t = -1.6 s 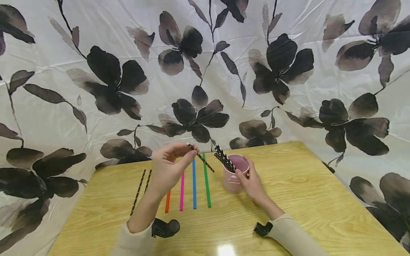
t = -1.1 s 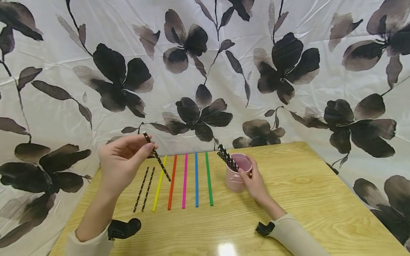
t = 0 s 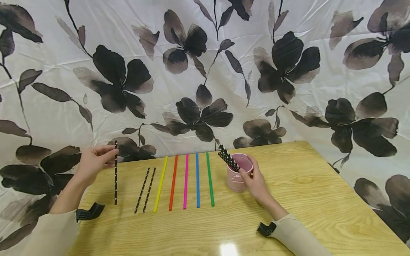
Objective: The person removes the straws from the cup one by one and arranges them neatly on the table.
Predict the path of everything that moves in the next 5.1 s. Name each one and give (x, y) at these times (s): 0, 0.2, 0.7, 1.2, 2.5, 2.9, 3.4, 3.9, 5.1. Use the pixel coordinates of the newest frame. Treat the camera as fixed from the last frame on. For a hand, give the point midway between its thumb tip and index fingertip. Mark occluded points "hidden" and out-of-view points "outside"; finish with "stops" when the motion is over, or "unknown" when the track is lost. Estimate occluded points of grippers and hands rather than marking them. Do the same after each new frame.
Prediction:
black patterned straw: (116, 173) (117, 178) (121, 184) (125, 189) (135, 190) stops
left hand: (114, 150) (115, 154) (120, 160) (127, 166) (137, 172) (138, 172) (138, 173) (138, 173) (177, 155)

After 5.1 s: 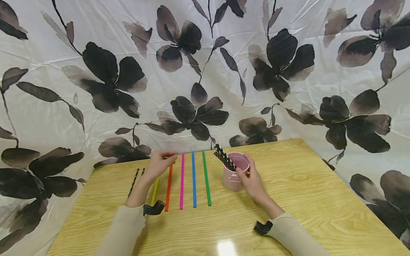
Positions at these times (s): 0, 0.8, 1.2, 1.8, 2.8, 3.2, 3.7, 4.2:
black patterned straw: hidden hidden (228, 165) (222, 160) (133, 165) (112, 183) (113, 187) (115, 187)
left hand: (172, 154) (213, 159) (218, 160) (208, 154) (126, 147) (107, 159) (110, 163) (113, 166)

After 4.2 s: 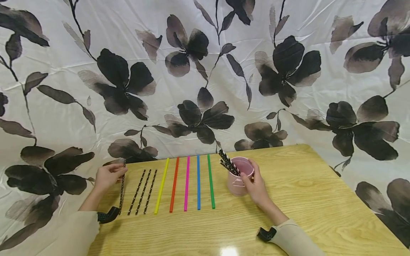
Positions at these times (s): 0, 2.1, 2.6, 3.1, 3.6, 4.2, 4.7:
black patterned straw: (122, 187) (131, 187) (131, 187) (132, 187) (132, 187) (132, 188) (130, 192)
left hand: (121, 166) (135, 171) stops

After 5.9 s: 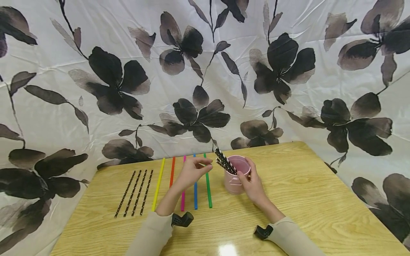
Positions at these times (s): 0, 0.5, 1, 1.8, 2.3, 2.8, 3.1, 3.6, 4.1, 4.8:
black straw with white pattern: hidden hidden (228, 168) (169, 150) (131, 171) (121, 180) (113, 183) (110, 187) (115, 190) (117, 194)
left hand: (206, 164) (217, 166) (217, 165) (161, 135) (127, 141) (119, 157) (113, 162) (113, 168) (117, 172) (120, 178)

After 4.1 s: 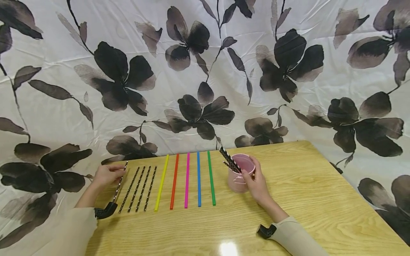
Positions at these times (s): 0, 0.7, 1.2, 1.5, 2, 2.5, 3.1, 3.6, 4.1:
black straw with white pattern: (119, 186) (121, 191) (123, 191) (126, 188) (130, 185) (131, 185) (141, 195) stops
left hand: (122, 168) (124, 174) (125, 174) (126, 175) (128, 174) (128, 174) (137, 158) (178, 160) (213, 164)

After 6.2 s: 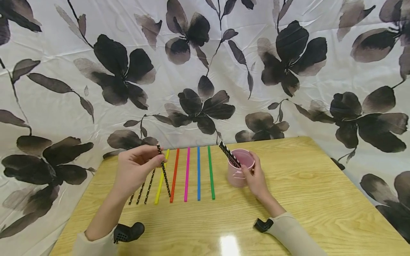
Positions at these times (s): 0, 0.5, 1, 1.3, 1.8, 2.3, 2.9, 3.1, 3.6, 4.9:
black dotted straw: (164, 171) (135, 211) (136, 227) (136, 231) stops
left hand: (158, 155) (138, 181) (140, 202) (140, 205) (139, 209) (140, 212) (141, 211) (141, 211) (140, 211) (141, 192)

